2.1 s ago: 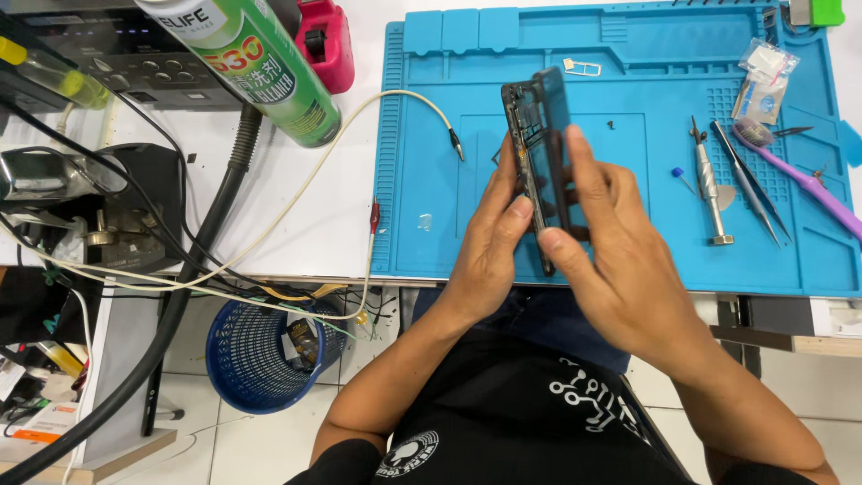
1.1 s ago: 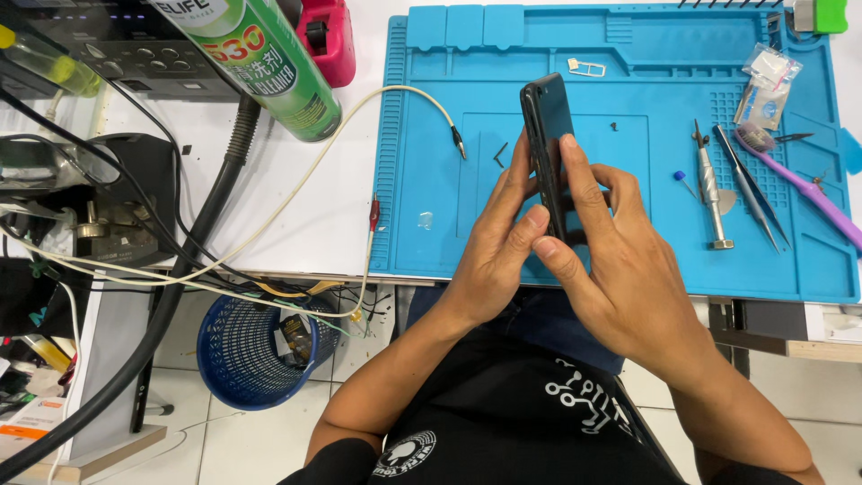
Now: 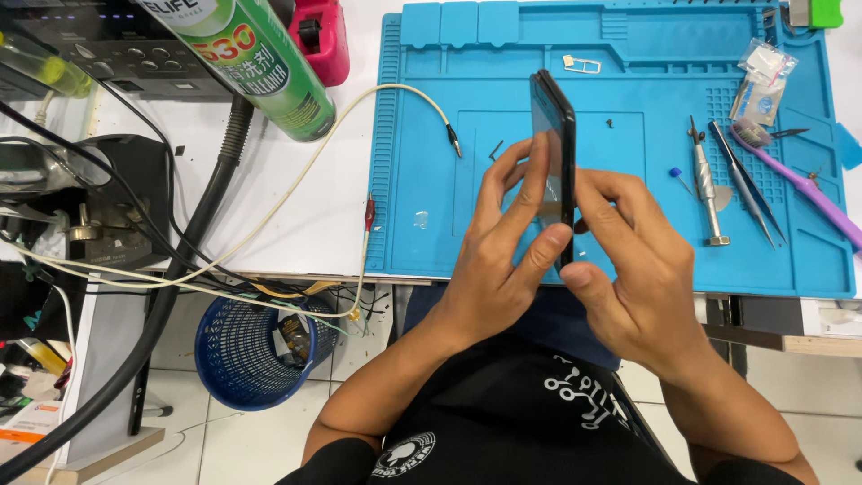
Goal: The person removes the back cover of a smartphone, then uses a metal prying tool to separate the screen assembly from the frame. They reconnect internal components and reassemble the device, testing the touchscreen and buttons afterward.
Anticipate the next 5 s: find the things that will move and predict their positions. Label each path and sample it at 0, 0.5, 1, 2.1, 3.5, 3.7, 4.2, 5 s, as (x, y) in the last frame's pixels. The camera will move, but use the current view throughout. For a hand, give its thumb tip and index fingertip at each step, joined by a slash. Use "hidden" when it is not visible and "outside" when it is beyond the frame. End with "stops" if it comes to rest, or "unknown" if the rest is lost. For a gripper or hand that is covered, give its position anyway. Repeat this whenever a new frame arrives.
black OPPO smartphone: (554, 164) (573, 182) (591, 212) (583, 250) (543, 233) (540, 229) (538, 233) (524, 229)
black phone back cover: (567, 164) (586, 175) (600, 203) (587, 234) (543, 219) (543, 214) (538, 227) (527, 217)
left hand: (560, 235)/(545, 152) (584, 248)/(583, 195) (576, 255)/(540, 176) (585, 255)/(599, 223) (553, 229)/(539, 211) (556, 231)/(541, 208) (566, 245)/(553, 235) (551, 234)/(539, 223)
right hand: (576, 282)/(573, 178) (615, 198)/(620, 170) (649, 202)/(645, 200) (611, 258)/(603, 238) (603, 243)/(585, 226) (613, 221)/(605, 242) (592, 236)/(601, 260) (547, 243)/(557, 227)

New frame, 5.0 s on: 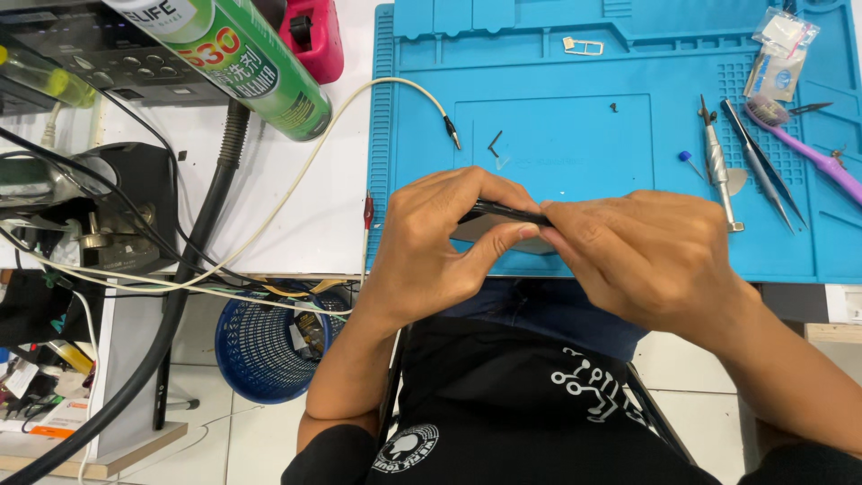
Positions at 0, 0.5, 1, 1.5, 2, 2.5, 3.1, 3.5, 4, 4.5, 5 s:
black phone back cover: (517, 214) (512, 212) (513, 213) (512, 215) (525, 220) (527, 221) (525, 228) (528, 229) (528, 228) (519, 223) (518, 222)
right hand: (541, 239)/(550, 222) (550, 236)/(544, 225) (549, 244)/(545, 227) (551, 244)/(552, 226) (600, 233)/(577, 226) (582, 237)/(595, 250) (567, 242)/(562, 237) (549, 249)/(549, 232) (546, 246)/(554, 231) (548, 238)/(547, 237) (550, 237)/(542, 235)

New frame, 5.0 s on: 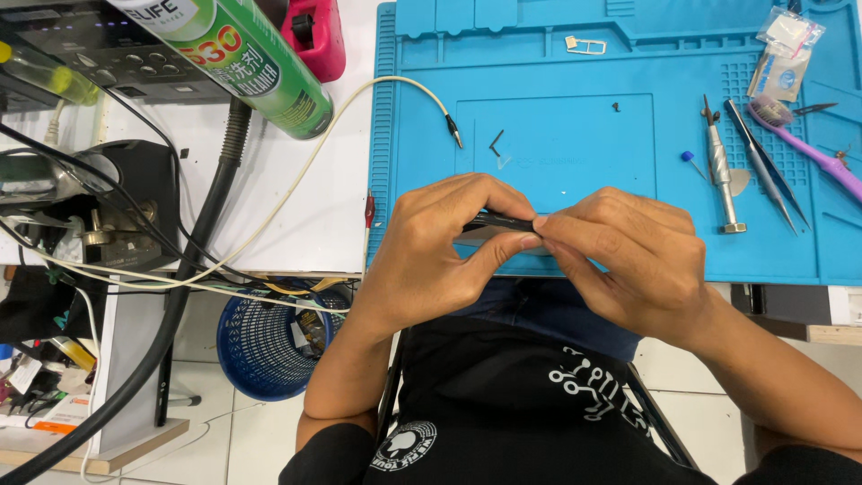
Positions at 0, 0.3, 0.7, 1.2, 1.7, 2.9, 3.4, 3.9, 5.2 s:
right hand: (551, 237)/(542, 236) (548, 239)/(546, 236) (548, 241)/(547, 233) (591, 241)/(575, 230) (569, 242)/(601, 252) (556, 245)/(557, 241) (580, 233)/(560, 226) (568, 220)/(605, 255) (545, 243)/(546, 231)

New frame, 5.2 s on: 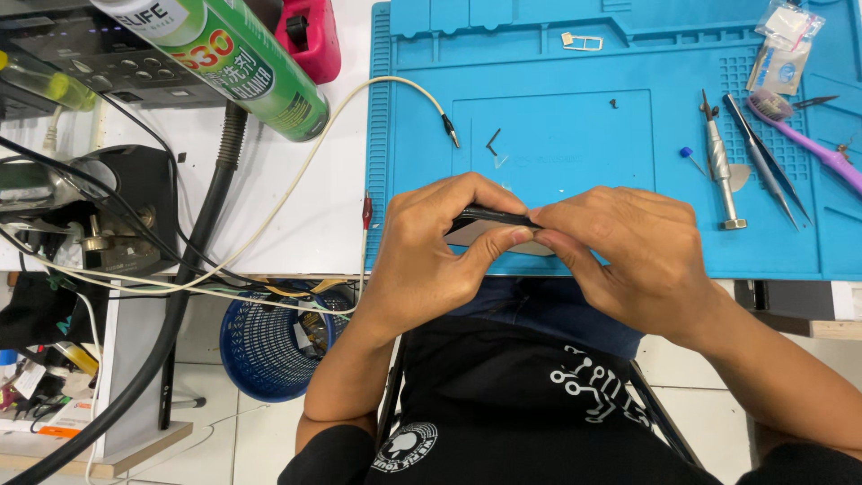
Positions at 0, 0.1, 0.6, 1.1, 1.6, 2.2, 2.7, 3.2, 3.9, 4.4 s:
black OPPO smartphone: (509, 229) (509, 229) (511, 229) (511, 229) (540, 255) (558, 274) (555, 257) (523, 217) (522, 225) (525, 228)
black phone back cover: (509, 217) (509, 217) (511, 217) (511, 217) (540, 244) (566, 257) (562, 241) (528, 202) (522, 212) (525, 221)
left hand: (533, 234)/(518, 224) (534, 236)/(520, 225) (539, 238)/(521, 225) (538, 239)/(523, 226) (558, 275)/(548, 253) (574, 272)/(580, 218) (571, 271)/(565, 216) (538, 218)/(523, 200) (547, 236)/(530, 223) (549, 247)/(557, 207)
right hand: (541, 242)/(543, 230) (543, 241)/(543, 235) (545, 239)/(544, 229) (543, 237)/(543, 230) (592, 255)/(499, 262) (576, 249)/(530, 313) (600, 241)/(515, 252) (598, 233)/(579, 220) (563, 231)/(625, 254) (553, 239)/(608, 252)

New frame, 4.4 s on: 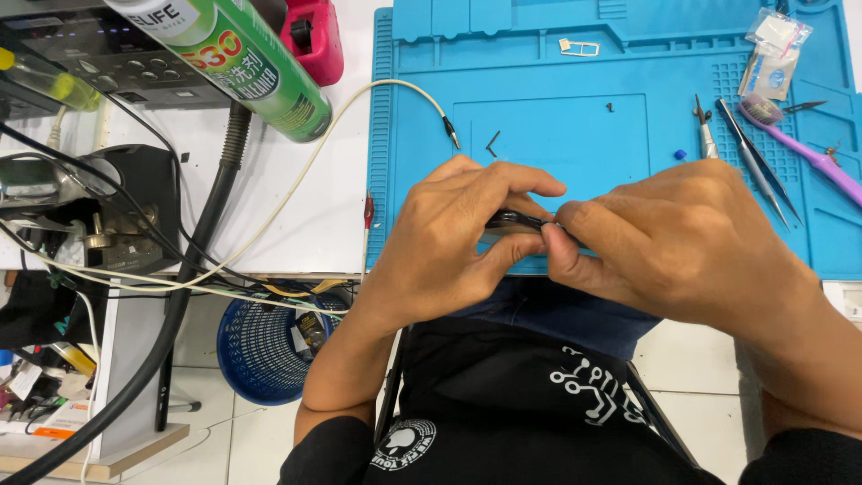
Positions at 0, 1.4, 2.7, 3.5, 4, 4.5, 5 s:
black OPPO smartphone: (525, 225) (555, 144) (580, 149) (602, 146) (652, 146) (686, 192) (637, 204)
black phone back cover: (525, 218) (540, 148) (570, 149) (537, 151) (513, 141) (543, 171) (537, 149)
left hand: (548, 244)/(556, 204) (511, 150)/(507, 70) (505, 165)/(514, 148) (537, 168)/(534, 151) (509, 142)/(510, 107) (535, 175)/(505, 132) (649, 256)/(596, 135)
right hand: (553, 236)/(605, 249) (548, 255)/(583, 122) (579, 228)/(635, 125) (628, 230)/(589, 143) (683, 176)/(629, 144) (684, 225)/(672, 228) (638, 223)/(630, 235)

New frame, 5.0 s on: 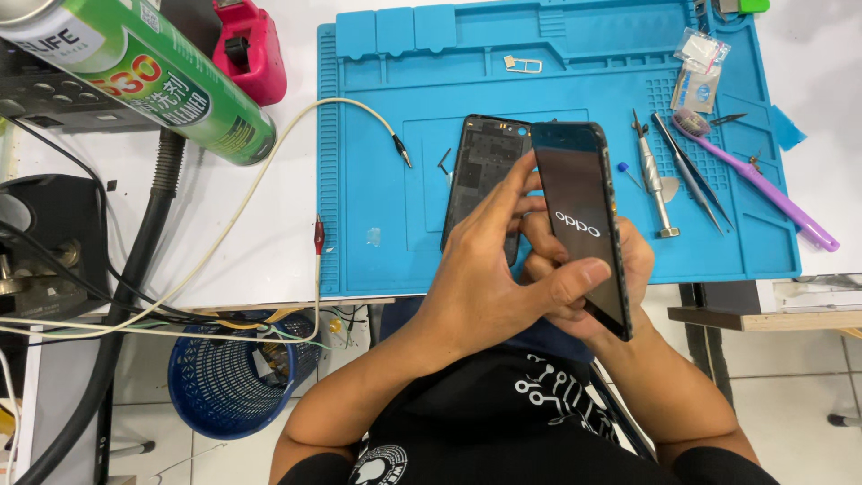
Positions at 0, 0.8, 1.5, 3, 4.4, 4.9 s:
black OPPO smartphone: (582, 222) (557, 238) (529, 199) (497, 204) (445, 224) (517, 171)
black phone back cover: (485, 178) (485, 178) (485, 178) (485, 178) (589, 230) (642, 283)
left hand: (595, 278)/(539, 155) (567, 296)/(538, 166) (548, 281)/(497, 148) (520, 263)/(467, 152) (453, 245)/(454, 178) (518, 226)/(481, 134)
right hand: (586, 238)/(578, 251) (563, 268)/(528, 293) (562, 238)/(573, 240) (695, 200)/(689, 192) (634, 247)/(668, 267) (676, 292)/(685, 295)

